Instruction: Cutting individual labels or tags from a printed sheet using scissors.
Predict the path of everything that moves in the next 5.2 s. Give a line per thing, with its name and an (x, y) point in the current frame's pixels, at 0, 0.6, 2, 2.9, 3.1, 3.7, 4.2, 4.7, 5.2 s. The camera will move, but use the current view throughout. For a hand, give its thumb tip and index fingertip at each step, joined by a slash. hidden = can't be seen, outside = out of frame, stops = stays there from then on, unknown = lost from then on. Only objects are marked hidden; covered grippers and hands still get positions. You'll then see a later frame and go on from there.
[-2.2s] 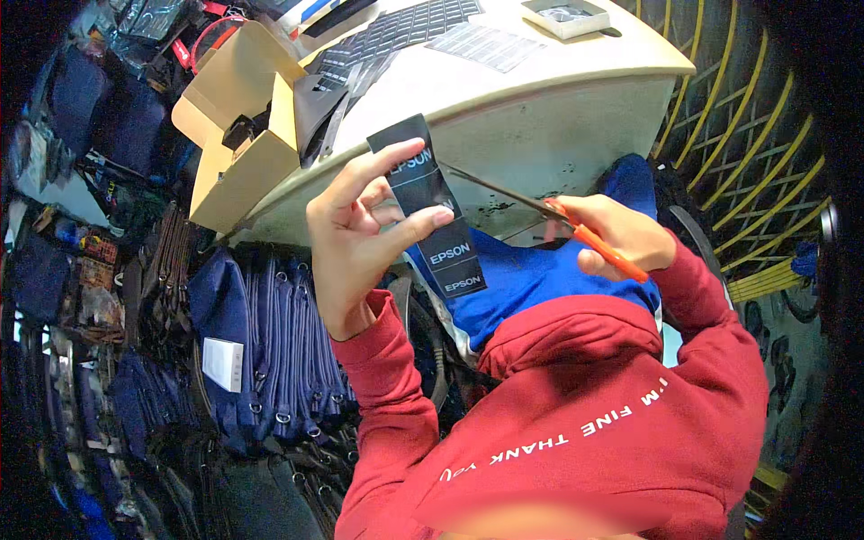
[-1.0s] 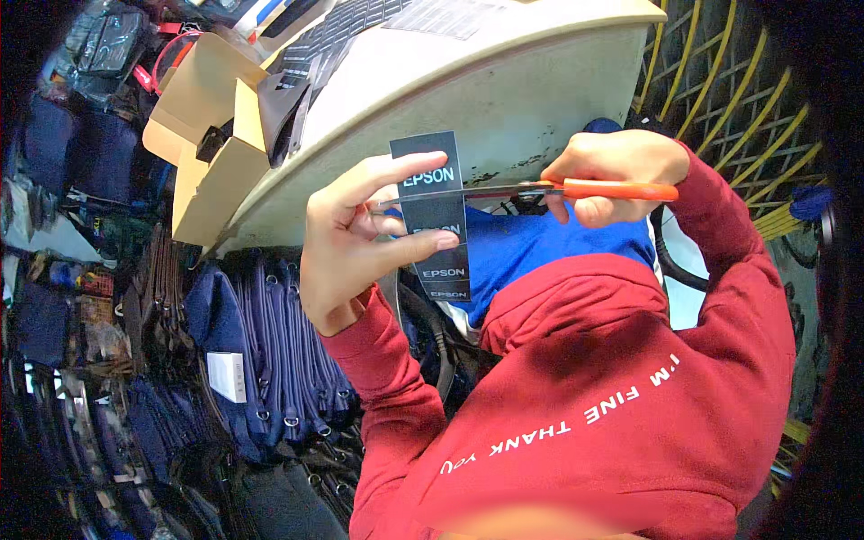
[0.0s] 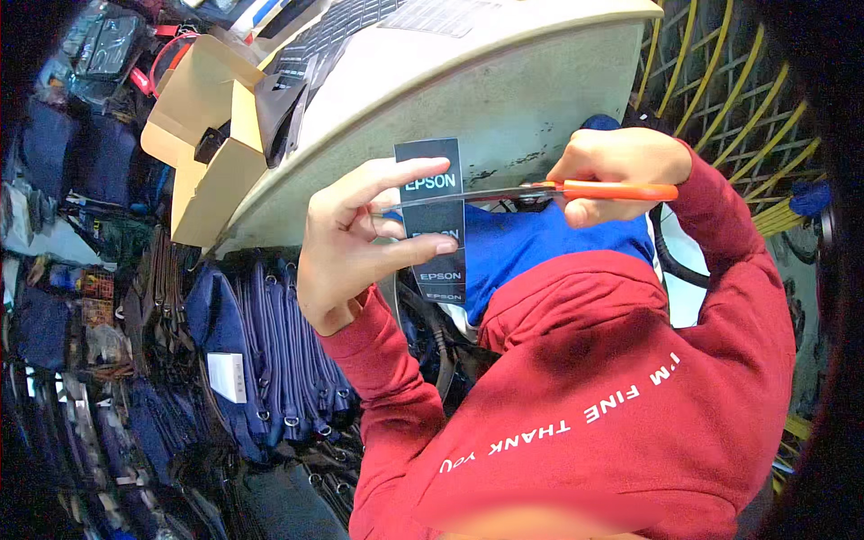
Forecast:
orange-handled scissors: (547, 190) (546, 193) (515, 96) outside (486, 73) (509, 75) (518, 160) (528, 178) (524, 176)
black EPSON label strip: (433, 224) (433, 227) (480, 258) (461, 208) (453, 203) (439, 182) (379, 172) (385, 186) (408, 202)
left hand: (446, 248)/(440, 164) (447, 249)/(440, 161) (485, 252)/(500, 172) (460, 193)/(421, 136) (450, 183)/(408, 122) (456, 189)/(440, 138) (406, 186)/(359, 121) (412, 207)/(371, 129) (430, 223)/(406, 142)
right hand: (562, 232)/(589, 206) (556, 227)/(598, 198) (500, 149)/(511, 154) (492, 5)/(496, 23) (478, 108)/(467, 121) (489, 123)/(480, 124) (523, 235)/(512, 180) (546, 230)/(543, 204) (561, 236)/(518, 155)

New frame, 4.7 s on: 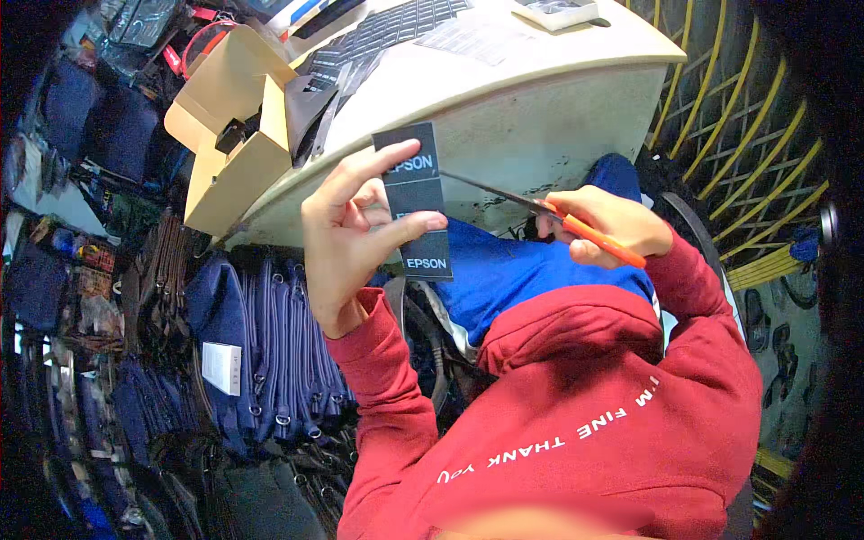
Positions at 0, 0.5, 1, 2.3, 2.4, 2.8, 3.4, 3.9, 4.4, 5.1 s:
orange-handled scissors: (547, 209) (545, 208) (547, 208) (546, 212) (546, 211) (546, 214) (542, 214) (585, 158) (543, 69) outside
black EPSON label strip: (416, 201) (436, 220) (448, 223) (449, 223) (447, 223) (448, 226) (445, 223) (444, 246) (480, 252) (468, 237)
single black EPSON label: hidden hidden hidden hidden hidden hidden hidden (447, 160) (511, 127) hidden
left hand: (439, 224)/(410, 145) (453, 242)/(441, 163) (466, 250)/(459, 168) (467, 249)/(460, 168) (466, 249)/(458, 168) (463, 251)/(459, 172) (462, 248)/(456, 170) (464, 237)/(451, 157) (500, 243)/(497, 164) (489, 221)/(460, 168)
right hand: (558, 260)/(557, 235) (575, 266)/(540, 188) (578, 256)/(543, 211) (567, 250)/(549, 226) (566, 251)/(550, 227) (562, 255)/(554, 233) (555, 256)/(570, 233) (573, 210)/(574, 185) (523, 107)/(524, 72) outside

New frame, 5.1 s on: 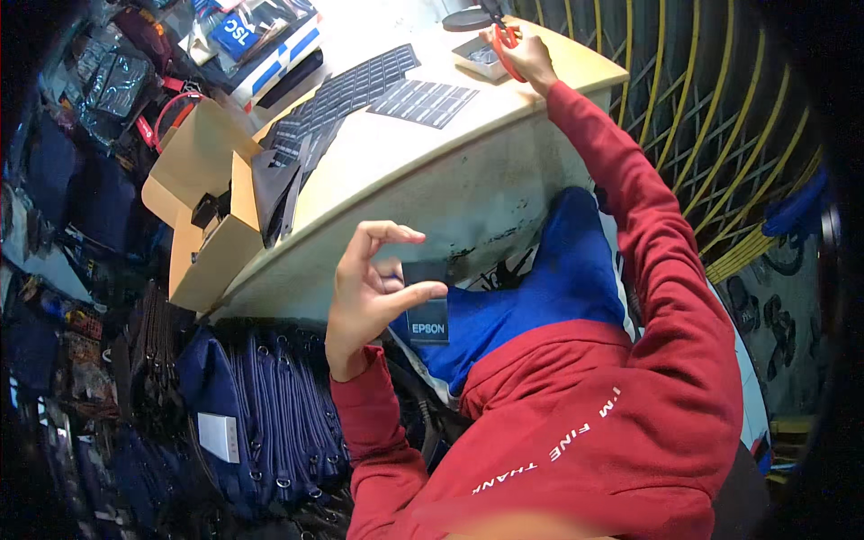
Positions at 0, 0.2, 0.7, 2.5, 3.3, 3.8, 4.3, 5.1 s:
orange-handled scissors: (501, 30) (481, 69) (488, 217) hidden (514, 266) stops
black EPSON label strip: (427, 304) (421, 283) (399, 253) (418, 276) stops
left hand: (445, 287)/(413, 241) (429, 265)/(392, 253) (420, 253)/(392, 226) (423, 299)/(414, 246) stops
right hand: (482, 39)/(506, 33) (472, 88)/(475, 68) (508, 260)/(466, 203) unknown

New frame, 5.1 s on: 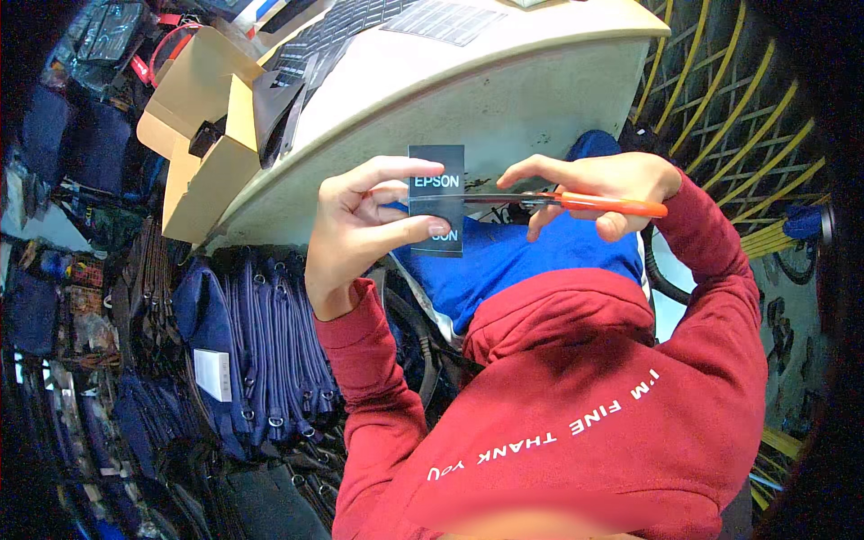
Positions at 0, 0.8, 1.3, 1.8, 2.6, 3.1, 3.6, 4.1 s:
black EPSON label strip: (436, 201) (438, 203) (438, 203) (436, 203) (438, 204) (439, 205) (439, 234) (453, 147)
single black EPSON label: hidden hidden hidden hidden hidden hidden (441, 170) (447, 90)
left hand: (437, 226)/(432, 163) (438, 228)/(436, 166) (440, 229)/(436, 167) (439, 229)/(435, 167) (439, 230)/(435, 170) (438, 231)/(435, 174) (442, 232)/(438, 171) (460, 141)/(449, 91)
right hand: (608, 244)/(505, 179) (597, 241)/(508, 183) (586, 240)/(511, 188) (566, 238)/(524, 202) (551, 234)/(561, 230) (547, 237)/(567, 228) (550, 230)/(576, 224) (561, 225)/(568, 201)

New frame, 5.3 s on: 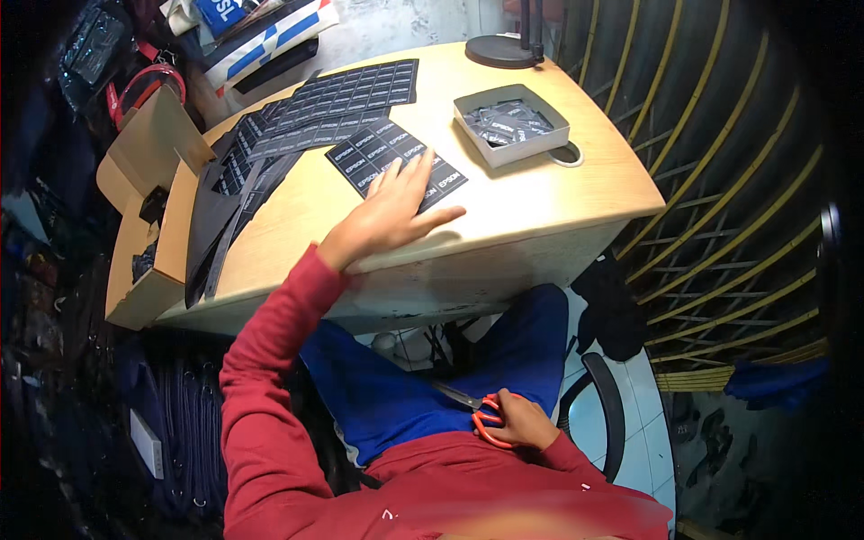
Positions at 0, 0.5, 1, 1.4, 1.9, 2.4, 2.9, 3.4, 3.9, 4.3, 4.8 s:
orange-handled scissors: (477, 404) (491, 379) (484, 354) (484, 356) (466, 359) (458, 348) stops
black EPSON label sheet: (396, 165) (381, 186) (383, 204) (383, 211) (394, 218) (409, 233) stops
left hand: (456, 213)/(430, 156) (394, 277)/(383, 230) (384, 281)/(394, 284) (385, 263)/(404, 276) (403, 272)/(412, 279) (425, 292)/(423, 288) (428, 301)/(424, 290) stops
right hand: (480, 429)/(499, 404) (478, 415)/(500, 383) (474, 396)/(486, 359) (472, 392)/(485, 360) (459, 393)/(465, 370) (450, 386)/(457, 365) (453, 380)/(455, 365) (453, 379)/(454, 364) (450, 376)/(453, 368) stops

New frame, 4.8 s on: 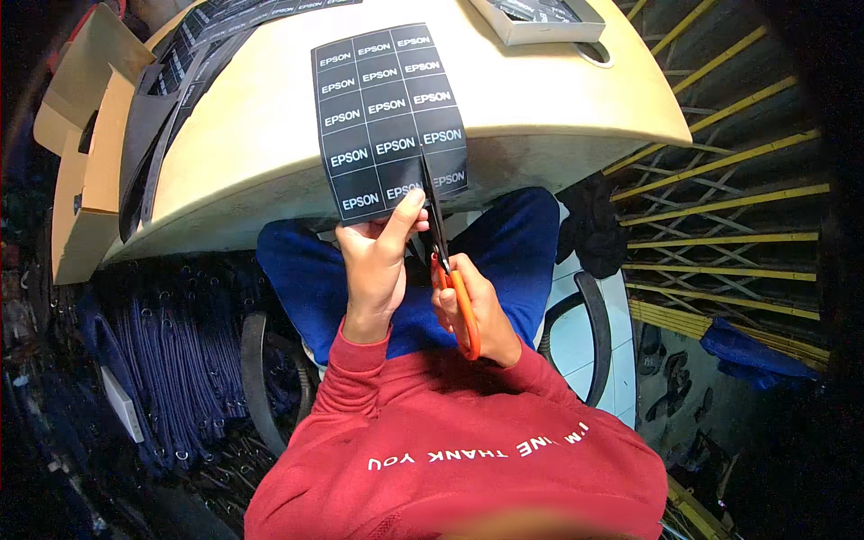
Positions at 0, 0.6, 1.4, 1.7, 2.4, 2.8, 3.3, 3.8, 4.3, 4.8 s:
orange-handled scissors: (443, 261) (440, 259) (445, 258) (447, 251) (444, 249) stops
black EPSON label sheet: (389, 117) (385, 116) (400, 124) (406, 127) (399, 133) (398, 133) (395, 134) (385, 134) (386, 132) (400, 139)
left hand: (417, 197)/(408, 184) (414, 196)/(405, 183) (421, 208)/(411, 191) (426, 215)/(415, 196) (429, 219)/(418, 200) (424, 223)/(410, 193) (419, 222)/(410, 200) (410, 219)/(403, 202) (402, 197)/(393, 185) (418, 212)/(408, 197)
right hand: (432, 290)/(439, 283) (429, 288)/(437, 282) (442, 294)/(438, 279) (443, 287)/(439, 272) (429, 273)/(434, 266) (430, 272)/(438, 270) (429, 273)/(440, 272) (427, 275)/(438, 275) (421, 279)/(438, 270) (431, 278)/(434, 261)

